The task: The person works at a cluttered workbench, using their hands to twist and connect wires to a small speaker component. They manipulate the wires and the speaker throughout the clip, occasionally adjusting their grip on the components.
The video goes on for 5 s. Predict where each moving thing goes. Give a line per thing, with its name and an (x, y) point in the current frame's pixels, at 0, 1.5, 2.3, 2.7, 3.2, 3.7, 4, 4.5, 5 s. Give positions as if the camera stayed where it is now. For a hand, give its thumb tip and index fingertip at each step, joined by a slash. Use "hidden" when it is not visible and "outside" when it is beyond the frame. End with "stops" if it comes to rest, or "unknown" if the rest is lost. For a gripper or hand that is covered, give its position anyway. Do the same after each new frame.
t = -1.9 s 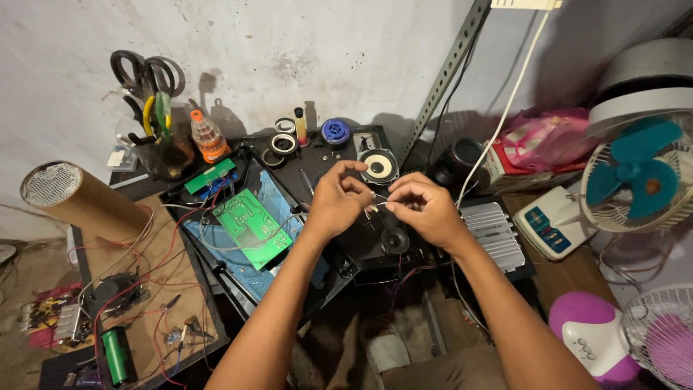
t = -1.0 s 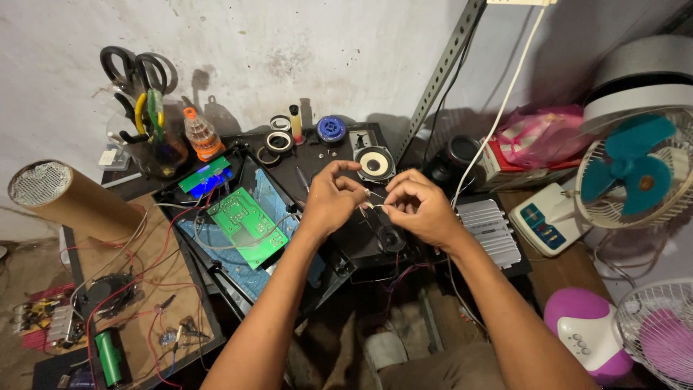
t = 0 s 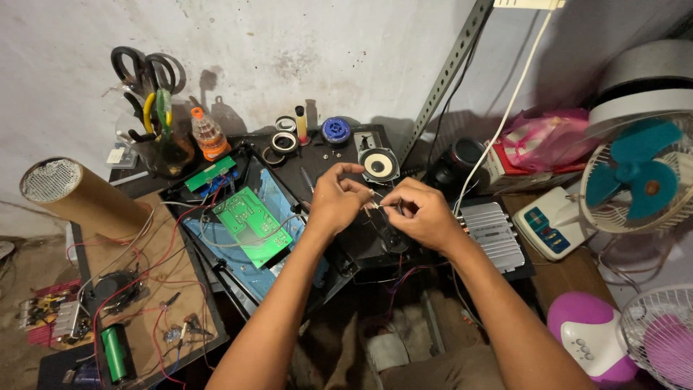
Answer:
left hand: (368, 197)/(362, 172) (370, 195)/(365, 174) (370, 197)/(369, 183) (365, 199)/(365, 188) (365, 198)/(367, 187) (372, 200)/(369, 187) (373, 199)/(373, 186) stops
right hand: (387, 208)/(384, 204) (376, 207)/(375, 203) (377, 210)/(381, 167) (374, 213)/(382, 155) (375, 213)/(379, 158) (380, 216)/(380, 164) (391, 207)/(387, 187) (392, 196)/(390, 192) (398, 188)/(397, 179)

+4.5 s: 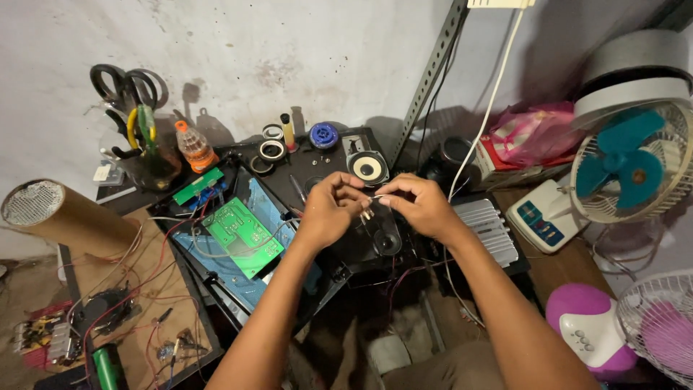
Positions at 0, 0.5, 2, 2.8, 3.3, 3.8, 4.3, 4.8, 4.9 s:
left hand: (364, 205)/(362, 187) (366, 206)/(365, 189) (367, 208)/(362, 177) (366, 201)/(366, 165) (367, 204)/(363, 164) (365, 203)/(366, 168) (366, 204)/(363, 164) stops
right hand: (380, 199)/(377, 195) (385, 191)/(385, 182) (382, 197)/(379, 191) (385, 201)/(382, 193) (381, 201)/(379, 194) (378, 207)/(377, 201) (381, 204)/(380, 198) stops

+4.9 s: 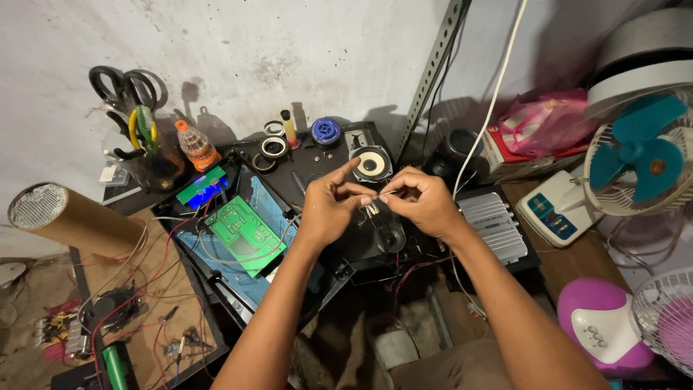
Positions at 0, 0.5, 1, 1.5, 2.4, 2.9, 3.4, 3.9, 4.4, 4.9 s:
left hand: (370, 198)/(360, 158) (372, 200)/(363, 158) (371, 198)/(356, 149) (372, 199)/(375, 188) (373, 198)/(373, 194) (372, 199)/(372, 197) (371, 197)/(375, 200) (369, 200)/(375, 200) (370, 194)/(375, 196) (364, 193)/(369, 197)

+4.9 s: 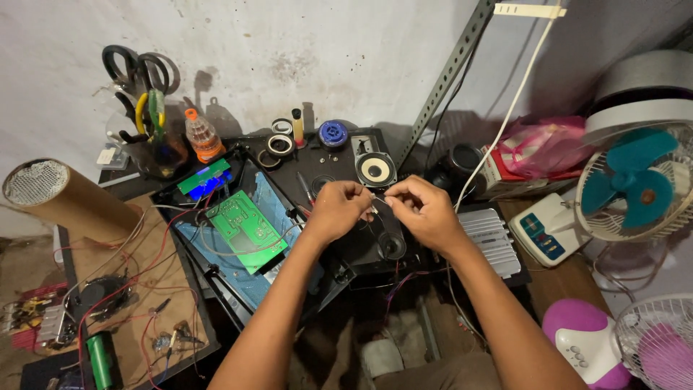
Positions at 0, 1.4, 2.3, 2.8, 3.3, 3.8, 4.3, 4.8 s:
right hand: (389, 199)/(387, 195) (389, 189)/(388, 183) (386, 214)/(389, 207) (384, 212)/(388, 206) (384, 211)/(389, 205) (381, 212)/(386, 206) (382, 210)/(379, 204) (374, 208)/(372, 208)

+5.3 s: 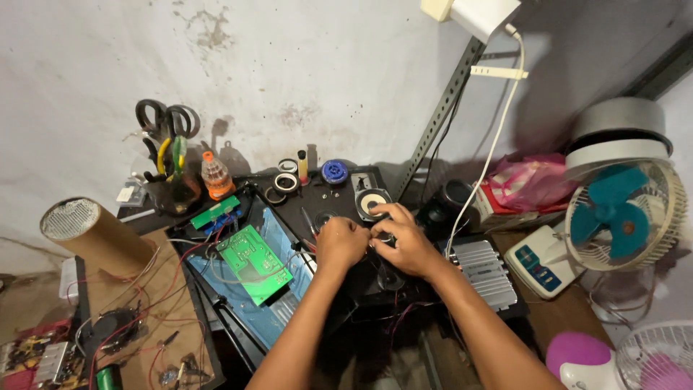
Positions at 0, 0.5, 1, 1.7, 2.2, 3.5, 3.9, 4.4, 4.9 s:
bunch of thin speaker wires with connector ends: (369, 238) (371, 239) (371, 240) (372, 249) (374, 259) (368, 253) (368, 250) (364, 237) (363, 235)
left hand: (362, 233)/(361, 246) (359, 231)/(360, 247) (363, 230)/(360, 246) (368, 241)/(368, 252) (366, 253)/(364, 260) (361, 256)/(361, 261) (362, 256)/(361, 260) (356, 235)/(357, 244) (356, 235)/(356, 244)
right hand: (373, 243)/(375, 237) (371, 244)/(373, 237) (372, 243)/(376, 236) (375, 252)/(380, 247) (374, 264)/(380, 262) (370, 262)/(372, 258) (371, 260)/(373, 257) (366, 247)/(370, 243) (365, 245)/(367, 241)

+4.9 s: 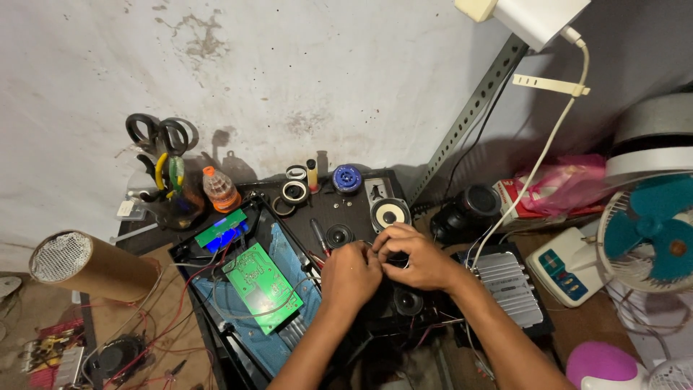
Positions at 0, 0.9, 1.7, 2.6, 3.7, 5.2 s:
bunch of thin speaker wires with connector ends: (378, 256) (386, 275) (388, 272) (390, 275) (381, 282) (377, 290)
left hand: (370, 257)/(370, 263) (380, 268)/(385, 276) (387, 271)/(389, 272) (383, 284)/(391, 269) (370, 285)/(380, 265) (373, 303)/(378, 285)
right hand: (380, 267)/(382, 263) (390, 278)/(393, 275) (405, 257)/(405, 254) (405, 253)/(409, 247) (386, 308)/(383, 303) (420, 302)/(410, 295)

